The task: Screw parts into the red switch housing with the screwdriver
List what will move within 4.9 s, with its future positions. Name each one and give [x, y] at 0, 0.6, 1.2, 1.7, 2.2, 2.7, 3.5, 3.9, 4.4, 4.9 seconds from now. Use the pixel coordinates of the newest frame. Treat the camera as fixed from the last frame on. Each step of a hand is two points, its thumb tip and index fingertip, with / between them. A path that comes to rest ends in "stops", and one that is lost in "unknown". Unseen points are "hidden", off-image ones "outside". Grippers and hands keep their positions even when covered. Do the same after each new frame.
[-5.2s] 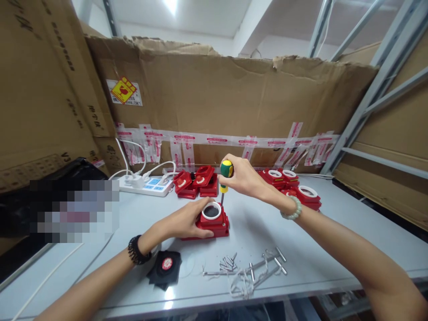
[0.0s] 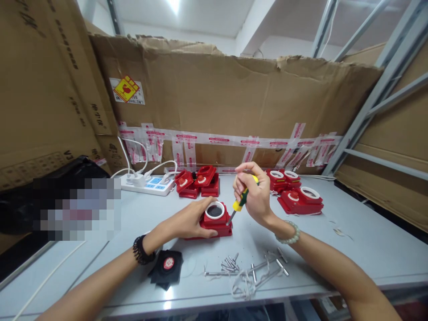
green and yellow screwdriver: [241, 201] [237, 199] [232, 201] [233, 201] [233, 200] stops
right hand: [239, 174]/[239, 172] [229, 175]/[227, 178] [223, 191]/[232, 186] [232, 198]/[232, 190] [224, 195]/[229, 184] [223, 186]/[232, 185] [225, 196]/[229, 184] [226, 199]/[229, 191] [221, 191]/[225, 186] [224, 184]/[229, 180]

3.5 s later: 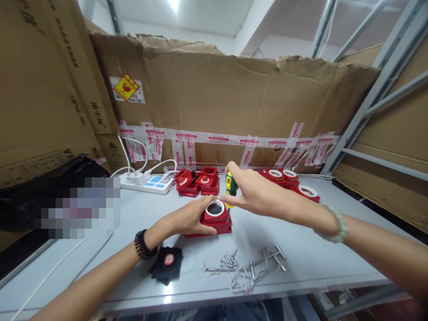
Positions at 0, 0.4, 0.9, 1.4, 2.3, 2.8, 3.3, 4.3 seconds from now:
green and yellow screwdriver: [230, 194] [231, 194] [230, 192] [232, 194] [233, 194] [233, 193] [234, 194] [252, 191]
right hand: [225, 192]/[228, 182] [226, 196]/[228, 188] [221, 188]/[224, 183] [224, 181]/[228, 177] [225, 183]/[225, 175] [227, 184]/[229, 173] [228, 183]/[232, 174] [240, 184]/[236, 173]

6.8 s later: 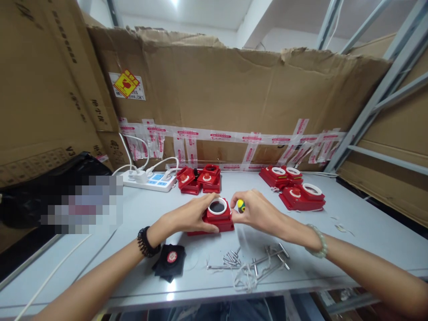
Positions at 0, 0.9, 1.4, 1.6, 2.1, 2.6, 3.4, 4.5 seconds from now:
green and yellow screwdriver: [241, 206] [276, 201] [270, 198] [264, 197] [248, 193] [242, 194] [246, 192] [230, 191]
left hand: [218, 232]/[223, 201] [203, 229]/[211, 193] [199, 227]/[210, 189] [205, 232]/[218, 191] [221, 229]/[225, 191] [220, 230]/[226, 192] [220, 230]/[225, 192] [219, 230]/[224, 196]
right hand: [236, 214]/[232, 213] [257, 190]/[254, 177] [254, 175]/[255, 171] [252, 166]/[255, 167] [245, 163]/[247, 162] [239, 167]/[241, 167] [251, 162]/[254, 161] [218, 182]/[234, 189]

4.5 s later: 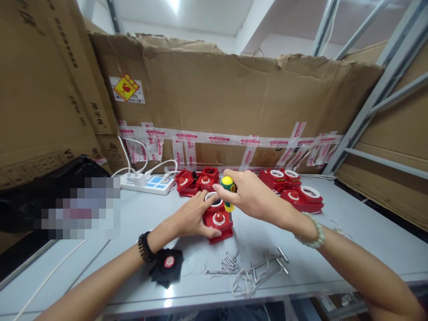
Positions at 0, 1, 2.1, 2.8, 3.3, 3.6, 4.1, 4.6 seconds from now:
green and yellow screwdriver: [228, 195] [233, 204] [234, 198] [235, 200] [233, 200] [235, 198] stops
right hand: [216, 186]/[232, 192] [234, 197]/[234, 198] [229, 190]/[236, 188] [229, 200]/[229, 184] [230, 199]/[228, 189] [232, 190]/[231, 181] [234, 197]/[228, 189] [232, 198]/[230, 183]

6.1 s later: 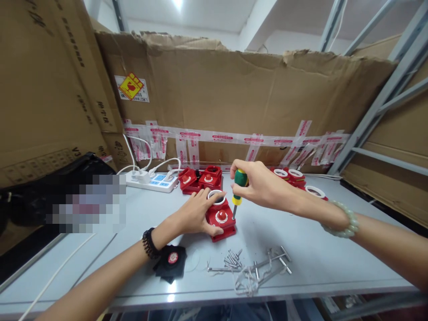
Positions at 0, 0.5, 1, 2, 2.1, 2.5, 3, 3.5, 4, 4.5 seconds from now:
green and yellow screwdriver: [238, 192] [243, 217] [244, 220] [228, 199] [229, 200] [223, 204] [225, 206] [228, 204] [224, 206] [221, 206]
red switch housing with white ring: [219, 216] [219, 216] [220, 207] [221, 215] [221, 215] [223, 218] [222, 218] stops
small silver screw: hidden hidden [235, 254] [218, 225] [218, 225] [220, 227] [218, 228] stops
left hand: [220, 232]/[225, 195] [220, 231]/[225, 196] [237, 258]/[239, 241] [218, 234]/[225, 198] [218, 233]/[224, 198] [219, 234]/[221, 202] unknown
right hand: [237, 186]/[236, 182] [244, 209]/[242, 205] [241, 214]/[238, 210] [227, 192]/[229, 189] [228, 192]/[230, 189] [214, 191]/[225, 192] [214, 196]/[226, 190] [225, 194]/[231, 189] [228, 200]/[218, 187] [219, 202]/[227, 199]

